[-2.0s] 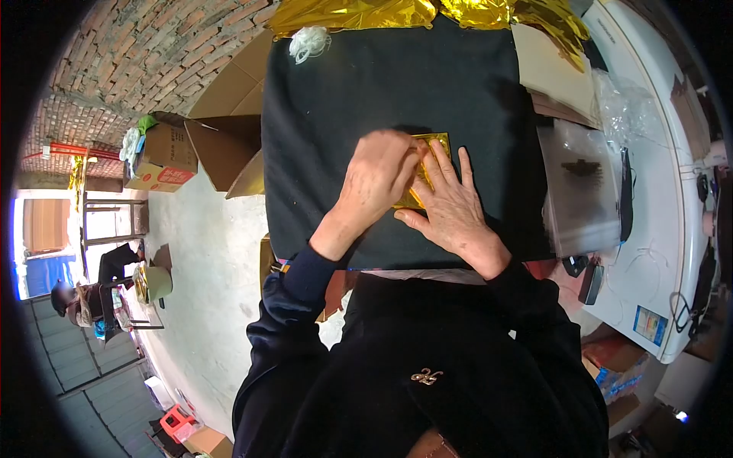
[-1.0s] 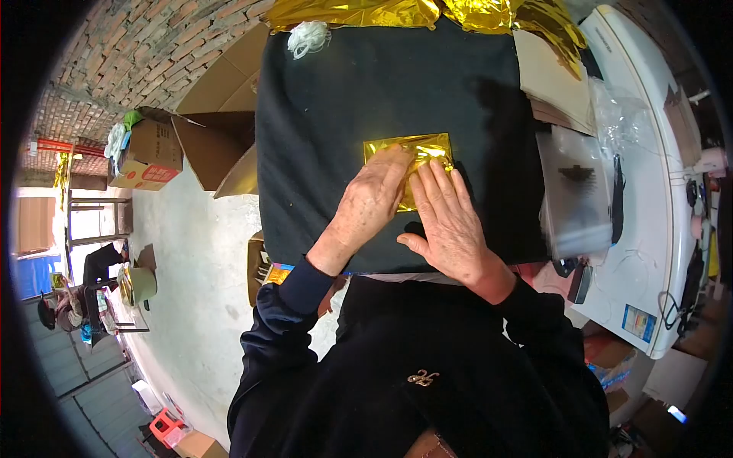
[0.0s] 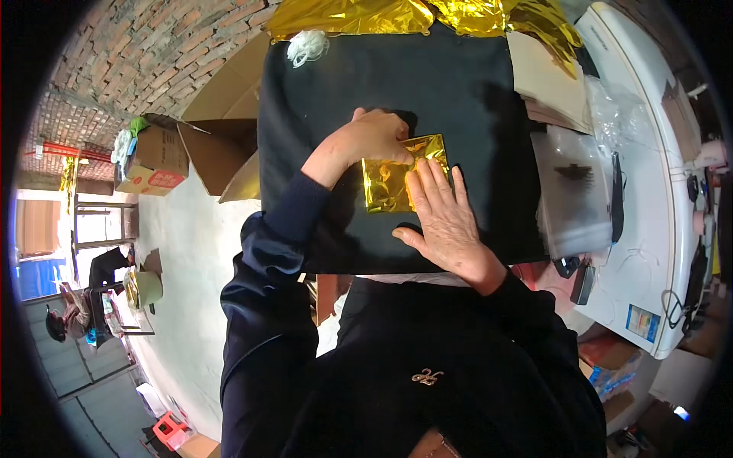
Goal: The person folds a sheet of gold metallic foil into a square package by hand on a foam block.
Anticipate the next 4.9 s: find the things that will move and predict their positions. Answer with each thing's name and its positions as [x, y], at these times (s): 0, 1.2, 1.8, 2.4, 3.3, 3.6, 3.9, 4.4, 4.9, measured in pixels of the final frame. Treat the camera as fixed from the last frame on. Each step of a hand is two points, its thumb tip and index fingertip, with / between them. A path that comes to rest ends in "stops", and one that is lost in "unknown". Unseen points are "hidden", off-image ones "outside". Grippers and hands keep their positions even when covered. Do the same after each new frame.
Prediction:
folded gold foil sheet: [404, 175] [400, 174] [329, 149] [342, 158] [338, 150] [347, 144] [353, 140] [416, 126] [370, 106]
beige cardboard backing card: [550, 78] [537, 74] [444, 121] [432, 153] [432, 153] [432, 153] [440, 148] [427, 171] [422, 171]
small white string coil: hidden hidden hidden hidden [384, 44] [415, 140] stops
left hand: [408, 160]/[400, 144] [385, 169]/[386, 161] [304, 150]/[317, 133] [315, 159]/[332, 140] [314, 152]/[328, 133] [324, 144]/[333, 132] [330, 141]/[338, 129] [381, 153]/[382, 144] [346, 133]/[328, 142]
right hand: [397, 231]/[414, 172] [516, 90]/[520, 86] [430, 159]/[436, 162] [330, 59]/[334, 54] [384, 41]/[377, 44] [439, 107]/[433, 93] [452, 121]/[448, 94] [452, 136]/[453, 116] unknown

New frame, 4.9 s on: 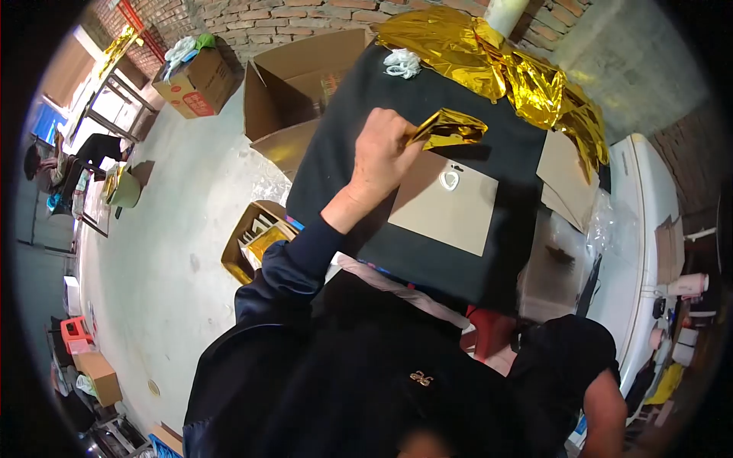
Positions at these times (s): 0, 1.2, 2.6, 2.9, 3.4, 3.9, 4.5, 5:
folded gold foil sheet: [449, 129] [450, 139] [456, 200] [458, 196] stops
left hand: [420, 139]/[407, 137] [419, 147]/[408, 143] [444, 225]/[445, 221] [445, 224]/[448, 220] [444, 220]/[448, 216] [448, 220]/[451, 213] [460, 198]/[464, 173] [456, 213]/[462, 181]
right hand: outside [456, 196]/[458, 186] [484, 187]/[489, 186] [478, 195]/[477, 183] [463, 236]/[468, 224] [462, 226]/[465, 222] stops

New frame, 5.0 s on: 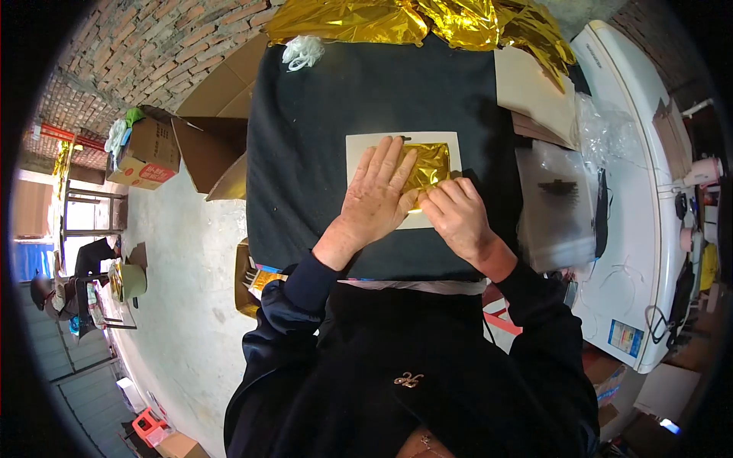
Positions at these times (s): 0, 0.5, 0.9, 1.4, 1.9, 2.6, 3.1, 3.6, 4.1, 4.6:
folded gold foil sheet: [417, 171] [413, 176] [415, 175] [413, 179] [419, 178] [413, 172] [400, 179] stops
left hand: [418, 190]/[411, 151] [419, 195]/[414, 151] [423, 195]/[413, 151] [418, 193]/[414, 154] [419, 192]/[413, 153] [410, 194]/[411, 153] [336, 197]/[335, 168] [361, 202]/[363, 177] [366, 208]/[368, 181] [370, 211]/[371, 179]
right hand: [428, 207]/[429, 202] [410, 210]/[426, 157] [403, 206]/[440, 152] [430, 200]/[449, 157] [444, 208]/[460, 169] [385, 192]/[401, 139] [384, 195]/[398, 146] [387, 195]/[395, 147] [389, 199]/[391, 150] [390, 201]/[387, 155]

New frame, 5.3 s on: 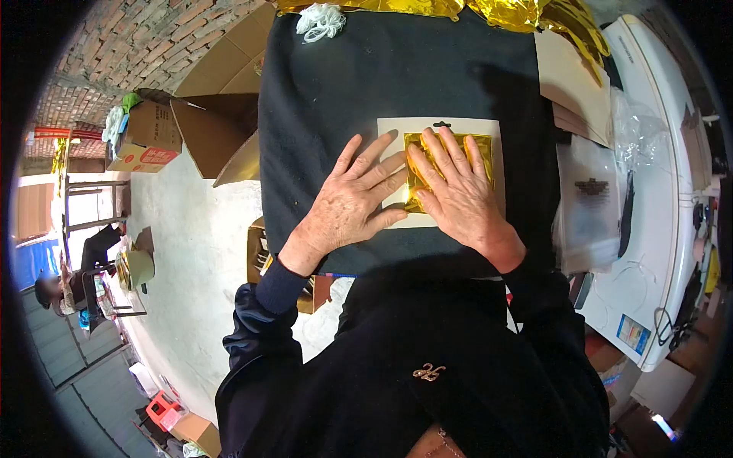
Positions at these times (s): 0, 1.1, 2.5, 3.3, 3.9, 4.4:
folded gold foil sheet: [447, 173] [449, 174] [466, 173] [462, 175] [466, 176] [468, 176]
left hand: [408, 215]/[408, 171] [406, 240]/[408, 200] [452, 155]/[445, 115] [484, 177]/[479, 138] [481, 169]/[475, 132] [482, 170]/[476, 131]
right hand: [419, 191]/[415, 147] [414, 199]/[407, 157] [460, 180]/[460, 127] [509, 191]/[509, 184] [496, 182]/[503, 170] [495, 181]/[500, 176]

